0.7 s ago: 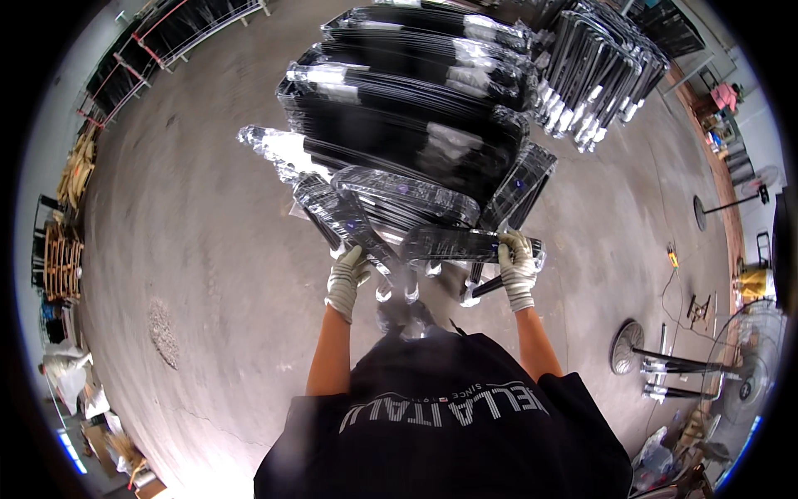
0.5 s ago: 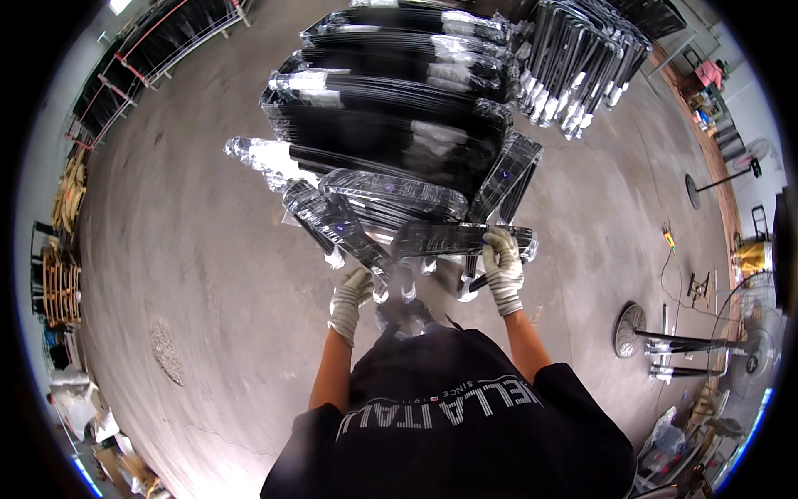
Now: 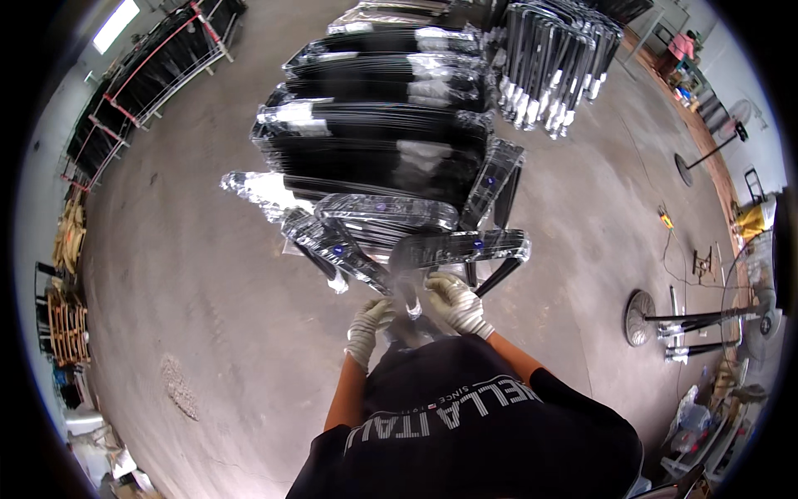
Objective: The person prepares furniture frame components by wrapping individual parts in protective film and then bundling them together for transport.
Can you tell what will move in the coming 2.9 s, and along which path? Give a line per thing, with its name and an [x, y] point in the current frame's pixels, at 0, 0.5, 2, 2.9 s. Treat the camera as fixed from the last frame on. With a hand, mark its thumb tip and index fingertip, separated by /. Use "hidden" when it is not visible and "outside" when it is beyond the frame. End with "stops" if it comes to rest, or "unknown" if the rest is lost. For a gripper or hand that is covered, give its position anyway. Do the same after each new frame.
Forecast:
left hand: [386, 300]/[389, 301] [381, 305]/[387, 304] [385, 296]/[401, 297] [459, 311]/[470, 307]
right hand: [434, 295]/[432, 284] [421, 310]/[421, 299] [425, 302]/[427, 292] [454, 334]/[456, 328]

